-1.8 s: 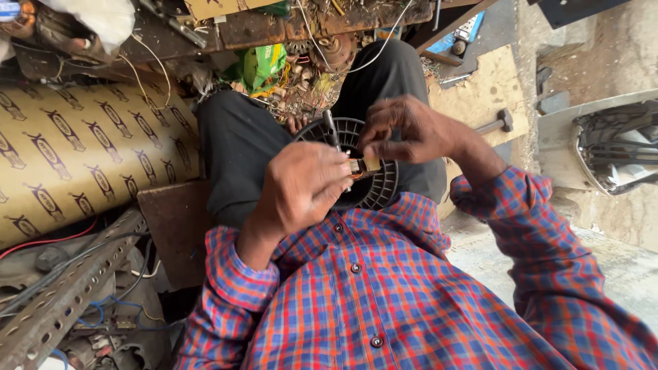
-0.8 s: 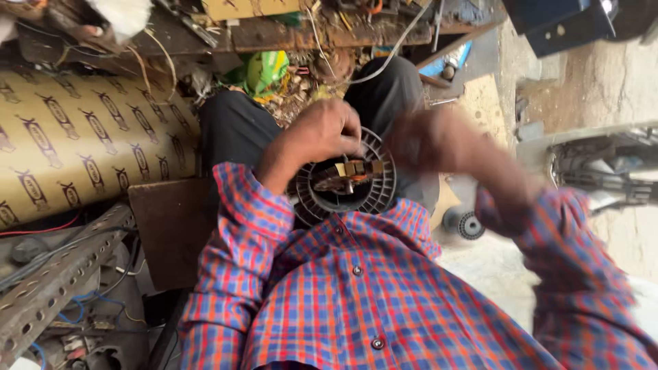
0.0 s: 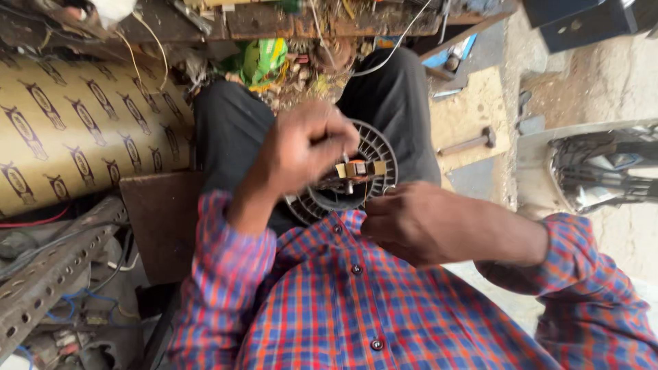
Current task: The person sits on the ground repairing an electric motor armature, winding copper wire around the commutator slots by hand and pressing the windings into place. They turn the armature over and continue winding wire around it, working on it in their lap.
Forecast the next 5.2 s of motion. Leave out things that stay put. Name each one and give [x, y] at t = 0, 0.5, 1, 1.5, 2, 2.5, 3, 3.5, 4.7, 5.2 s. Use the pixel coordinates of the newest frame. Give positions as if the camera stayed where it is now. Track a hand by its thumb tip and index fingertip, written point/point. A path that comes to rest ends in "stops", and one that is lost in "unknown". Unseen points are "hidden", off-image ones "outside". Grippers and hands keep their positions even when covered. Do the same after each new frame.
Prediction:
thin copper wire: [366, 193] [364, 183] hidden hidden hidden hidden [373, 167] hidden hidden hidden
left hand: [368, 155]/[365, 146] [363, 206]/[372, 188] [377, 151]/[365, 137] [339, 152]/[330, 155] [350, 204]/[348, 196] [357, 152]/[358, 145] [366, 152]/[362, 141] [350, 142]/[341, 141] [379, 145]/[368, 131] [335, 180]/[329, 178]
right hand: [389, 234]/[377, 219] [395, 184]/[389, 178] [402, 143]/[399, 134] [373, 117]/[368, 108] [352, 154]/[350, 146] [381, 228]/[371, 217] [394, 183]/[382, 175] [379, 122]/[376, 114] [395, 144]/[390, 143] [367, 132]/[364, 125]

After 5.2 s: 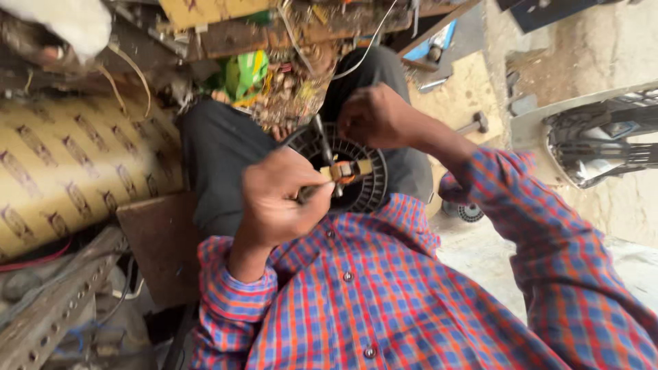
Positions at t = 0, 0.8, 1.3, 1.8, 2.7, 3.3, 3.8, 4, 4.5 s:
thin copper wire: hidden hidden hidden hidden [416, 132] [331, 136] stops
left hand: [320, 183]/[314, 181] [358, 135]/[346, 128] [326, 195]/[318, 191] [348, 200]/[342, 192] [337, 193]/[334, 186] [331, 177]/[333, 165] stops
right hand: [350, 132]/[346, 125] [376, 114]/[374, 114] [342, 131]/[340, 127] [346, 200]/[339, 189] [349, 188]/[349, 182] [320, 133]/[319, 127] [321, 125]/[320, 119] stops

